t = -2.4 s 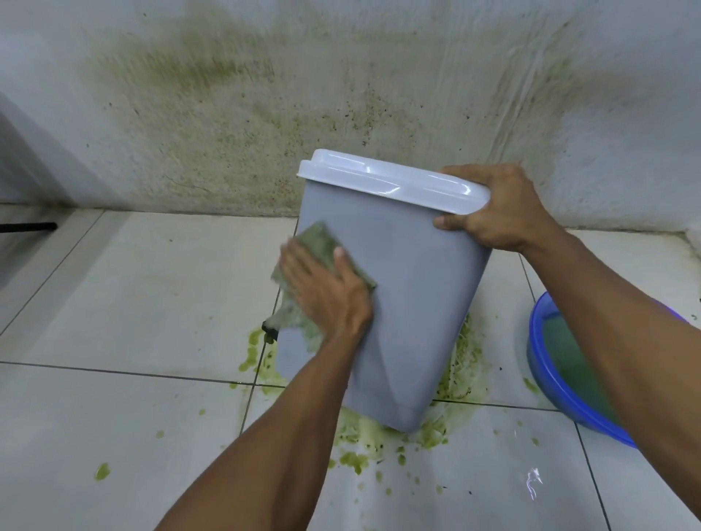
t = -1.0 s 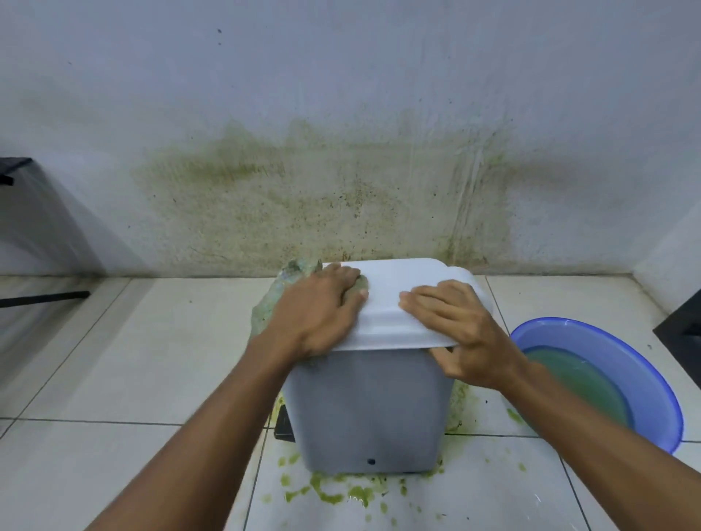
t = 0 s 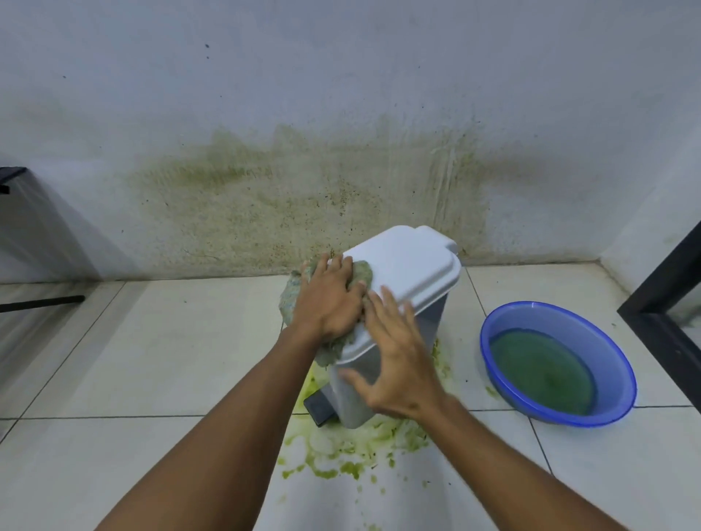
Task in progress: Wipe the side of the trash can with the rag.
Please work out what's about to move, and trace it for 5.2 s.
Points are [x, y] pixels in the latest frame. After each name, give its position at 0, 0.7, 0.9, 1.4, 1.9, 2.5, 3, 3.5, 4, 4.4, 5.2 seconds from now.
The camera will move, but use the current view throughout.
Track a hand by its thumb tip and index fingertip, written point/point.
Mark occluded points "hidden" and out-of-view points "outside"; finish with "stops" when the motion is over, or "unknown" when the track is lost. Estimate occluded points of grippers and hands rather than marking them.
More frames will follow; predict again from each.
grey pedal trash can with white lid: [383, 323] [378, 317] [388, 320] [389, 315] [396, 318] [363, 322] [364, 297] [366, 296] [370, 290] [362, 289] [363, 289]
green rag: [321, 301] [326, 307] [355, 307] [348, 305] [371, 313] [337, 284] [360, 313] [359, 275] [365, 292] [358, 301] [367, 300]
left hand: [360, 277]/[348, 252] [347, 284]/[328, 266] [367, 290]/[362, 265] [358, 284]/[350, 263] [381, 300]/[369, 273] [347, 284]/[314, 250] [394, 328]/[386, 286] [394, 286]/[369, 245] [393, 320]/[395, 277] [387, 349]/[403, 318] [385, 331]/[395, 290]
right hand: [340, 362]/[365, 295] [363, 348]/[362, 291] [402, 346]/[396, 276] [374, 365]/[380, 293] [388, 352]/[400, 296] [367, 265]/[373, 225] [374, 230]/[382, 203] [374, 227]/[383, 202] stops

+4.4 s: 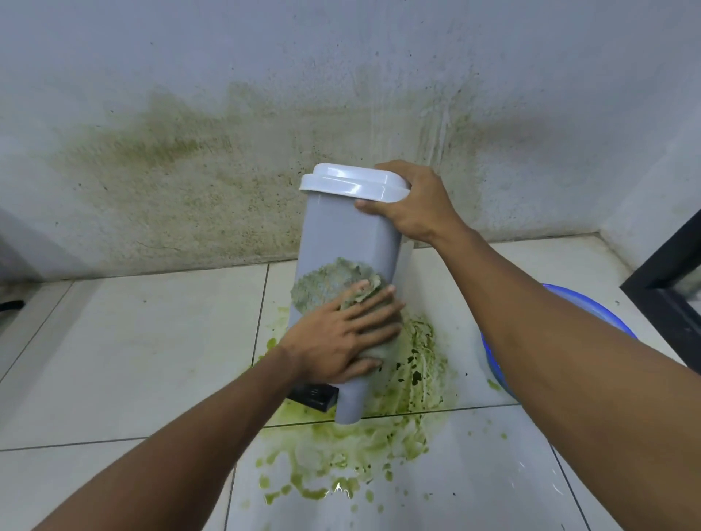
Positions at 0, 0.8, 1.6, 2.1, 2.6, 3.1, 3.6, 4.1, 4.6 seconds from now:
grey pedal trash can with white lid: [346, 287] [348, 287] [346, 290] [345, 289] [344, 286] [346, 290] [347, 304] [351, 304] [353, 313]
green rag: [342, 301] [353, 301] [347, 343] [322, 344] [310, 322] [305, 338] [308, 367] [302, 324] [313, 286]
left hand: [380, 358]/[398, 318] [377, 338]/[387, 287] [356, 319]/[304, 320] [346, 320]/[294, 315] [325, 299]/[273, 305] [306, 309]/[282, 322] [284, 338]/[311, 350] [297, 284]/[303, 282] [284, 249]/[305, 248]
right hand: [358, 204]/[373, 176] [360, 204]/[373, 173] [354, 210]/[368, 180] [356, 217]/[365, 182] [356, 215]/[367, 181] [352, 225]/[363, 185] [352, 238]/[361, 195] [357, 237]/[364, 195] [357, 248]/[362, 203]

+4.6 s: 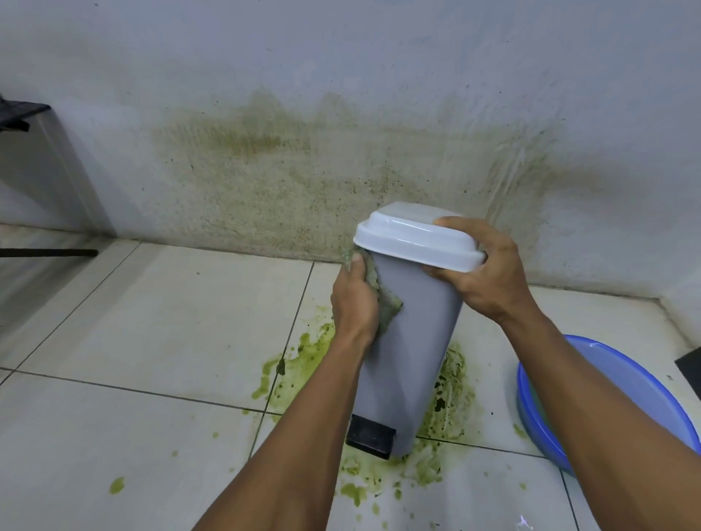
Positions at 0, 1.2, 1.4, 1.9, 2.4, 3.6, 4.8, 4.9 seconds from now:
grey pedal trash can with white lid: [407, 326] [430, 331] [426, 328] [423, 324] [409, 317] [428, 322] [382, 395] [381, 395]
green rag: [370, 293] [395, 278] [397, 288] [391, 284] [372, 257] [370, 257] [344, 293] [344, 294]
left hand: [353, 254]/[368, 257] [423, 280]/[420, 254] [424, 288]/[419, 252] [411, 277]/[397, 243] [411, 256]/[408, 231] [419, 259]/[417, 237] [373, 306]/[372, 269] [370, 310]/[369, 273]
right hand: [423, 267]/[437, 226] [445, 350]/[446, 294] [436, 313]/[446, 277] [444, 293]/[464, 264] [409, 302]/[445, 263] [450, 359]/[465, 271] [429, 317]/[433, 294] [431, 315]/[433, 291]

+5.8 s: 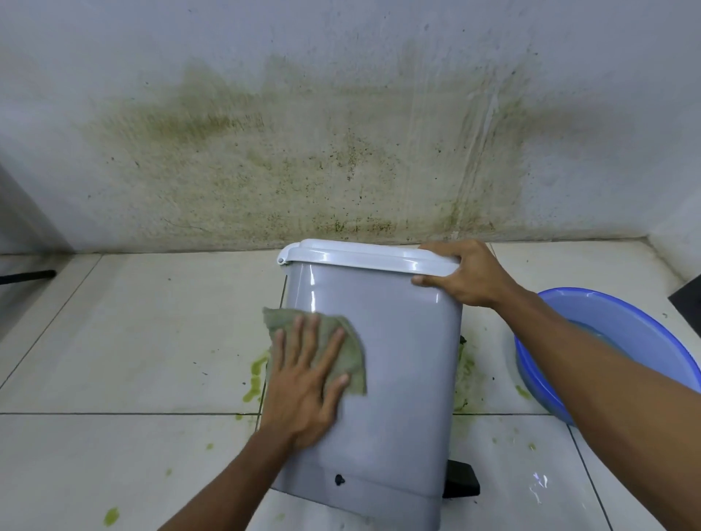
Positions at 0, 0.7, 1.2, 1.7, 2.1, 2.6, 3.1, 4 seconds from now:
grey pedal trash can with white lid: [367, 378] [371, 372] [372, 372] [372, 367] [369, 354] [376, 349] [371, 335] [357, 344]
green rag: [315, 350] [336, 344] [322, 350] [310, 394] [346, 380] [335, 391] [361, 343] [280, 260]
left hand: [342, 369]/[337, 326] [390, 347]/[365, 302] [360, 351]/[331, 309] [362, 403]/[335, 352] [401, 405]/[385, 354] [392, 396]/[368, 349] [414, 356]/[402, 312] [315, 218]/[292, 189]
right hand: [412, 279]/[413, 245] [419, 275]/[420, 248] [418, 276]/[421, 247] [422, 275]/[428, 247] [420, 265]/[425, 239] [422, 261]/[427, 236] [418, 252]/[425, 223] [396, 269]/[407, 226]

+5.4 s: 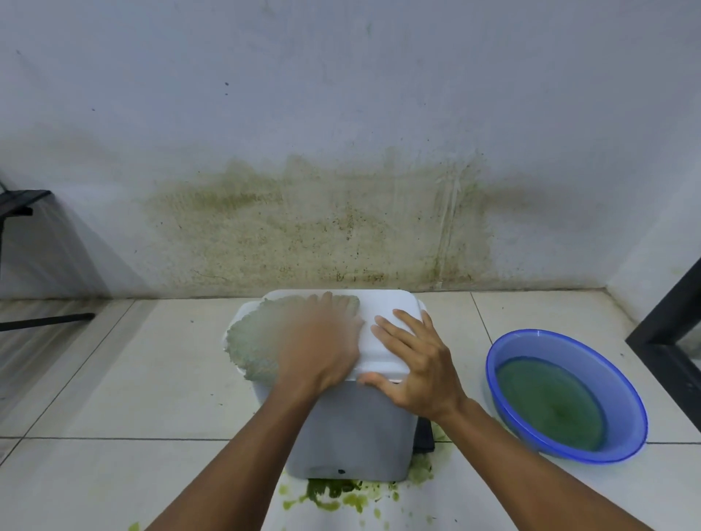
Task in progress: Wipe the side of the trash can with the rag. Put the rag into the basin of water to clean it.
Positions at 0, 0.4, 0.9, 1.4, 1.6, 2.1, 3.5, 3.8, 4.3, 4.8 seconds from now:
green rag: [285, 334] [292, 340] [311, 329] [387, 343] [434, 330] [487, 328] [577, 393] [568, 426] [556, 447] [553, 448]
left hand: [355, 317]/[346, 296] [364, 326]/[357, 303] [390, 309]/[372, 279] [419, 276]/[435, 305] [485, 292]/[454, 274] [522, 270]/[529, 255] [546, 350]/[558, 347] [531, 387]/[539, 389] [529, 419]/[545, 407] [525, 429]/[530, 428]
right hand: [363, 371]/[377, 324] [358, 378]/[370, 341] [388, 355]/[406, 299] [429, 296]/[429, 281] [466, 272]/[467, 260] [534, 275]/[516, 290] [616, 385]/[622, 378] [606, 433]/[606, 421] [590, 448]/[579, 418] [574, 455]/[566, 446]

